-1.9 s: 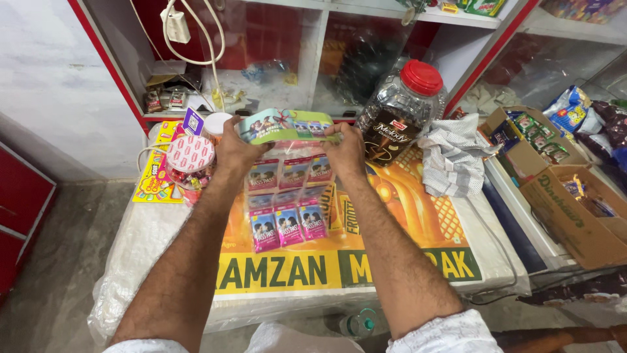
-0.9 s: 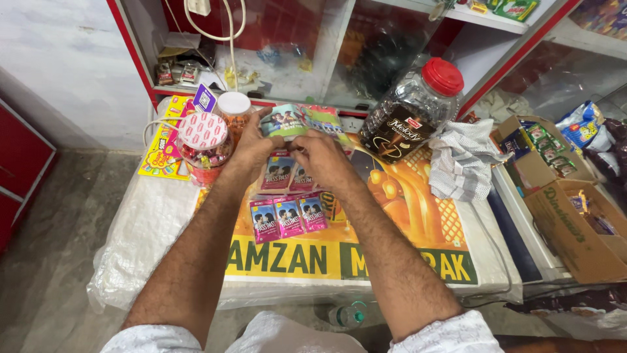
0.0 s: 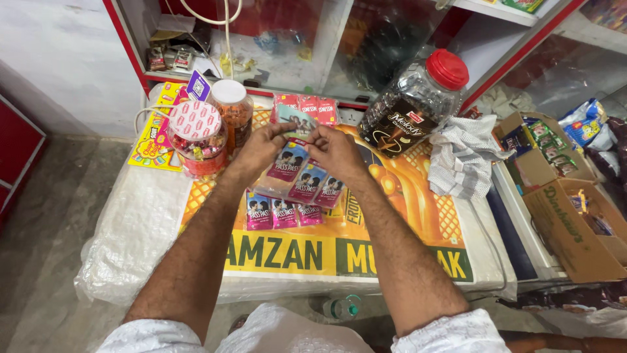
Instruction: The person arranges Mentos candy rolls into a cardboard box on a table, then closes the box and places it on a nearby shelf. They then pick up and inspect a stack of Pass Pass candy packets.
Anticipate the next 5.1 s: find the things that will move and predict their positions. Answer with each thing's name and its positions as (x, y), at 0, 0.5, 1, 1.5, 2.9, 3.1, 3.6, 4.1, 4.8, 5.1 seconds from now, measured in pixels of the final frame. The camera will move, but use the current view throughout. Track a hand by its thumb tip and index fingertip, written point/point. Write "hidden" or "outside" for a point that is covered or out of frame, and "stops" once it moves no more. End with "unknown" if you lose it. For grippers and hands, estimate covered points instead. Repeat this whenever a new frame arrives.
pink Pass Pass packet sheet with green header card: (292, 169) (295, 170) (287, 170) (287, 172) (286, 173) (286, 173) (288, 170) (291, 159) (283, 158) (281, 166)
left hand: (286, 138)/(297, 128) (285, 134)/(292, 139) (281, 135)/(286, 141) (280, 131)/(285, 148) (273, 134)/(273, 142) (276, 134)/(275, 141) (281, 134)/(281, 140) (278, 119)/(286, 116) (261, 122)/(268, 115) (258, 125)/(258, 112)
right hand: (305, 150)/(309, 144) (308, 147)/(312, 134) (298, 151)/(301, 135) (297, 148)/(302, 142) (301, 164)/(300, 156) (296, 164)/(295, 151) (295, 154)/(303, 141) (289, 155)/(287, 148) (305, 155)/(303, 141) (301, 157)/(302, 150)

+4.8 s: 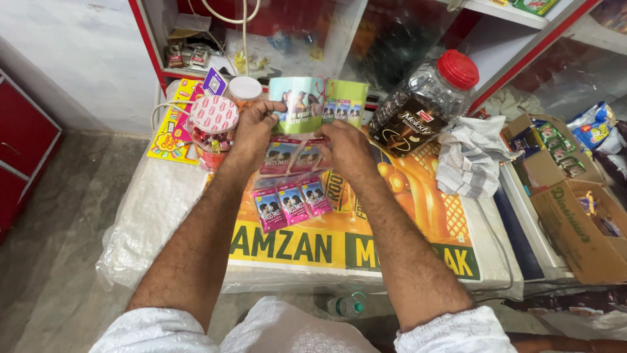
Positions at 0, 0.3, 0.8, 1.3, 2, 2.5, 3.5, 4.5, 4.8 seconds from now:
pink Pass Pass packet sheet with green header card: (299, 152) (296, 159) (294, 189) (289, 190) (288, 194) (287, 191) (294, 190) (304, 156) (300, 155)
left hand: (279, 116)/(286, 109) (276, 118)/(277, 106) (295, 188)/(292, 173) (283, 194)/(277, 182) (283, 202)/(275, 181) (277, 190)/(258, 162) (280, 172)/(275, 167) (290, 112)/(291, 104) (285, 111)/(286, 104)
right hand: (320, 150)/(320, 136) (316, 151)/(318, 145) (313, 172)/(313, 167) (302, 168)/(302, 163) (298, 173)/(296, 164) (304, 175)/(297, 168) (311, 173)/(306, 165) (343, 130)/(335, 118) (327, 144)/(318, 134)

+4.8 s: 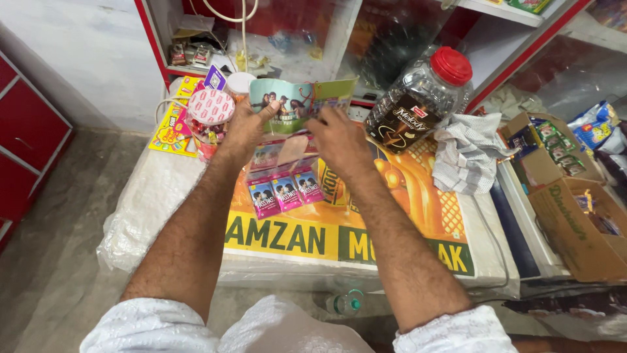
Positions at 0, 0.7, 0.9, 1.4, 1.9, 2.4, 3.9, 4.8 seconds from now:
left hand: (277, 104)/(279, 98) (273, 109)/(276, 105) (272, 107)/(274, 104) (270, 103)/(270, 100) (265, 103)/(267, 101) (267, 102)/(267, 100) (268, 91)/(268, 87) (276, 94)/(276, 89)
right hand: (317, 135)/(309, 126) (320, 129)/(311, 117) (316, 129)/(309, 117) (307, 151)/(303, 144) (310, 128)/(314, 115) (315, 121)/(313, 112) (303, 135)/(304, 129) (311, 126)/(322, 104)

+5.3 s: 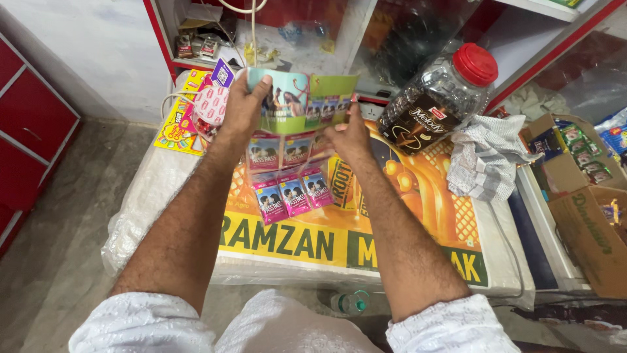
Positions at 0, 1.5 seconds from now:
pink Pass Pass packet sheet with green header card: (295, 143) (299, 166)
left hand: (269, 79)/(265, 71) (306, 136)/(299, 131)
right hand: (326, 131)/(343, 106) (328, 135)/(330, 128)

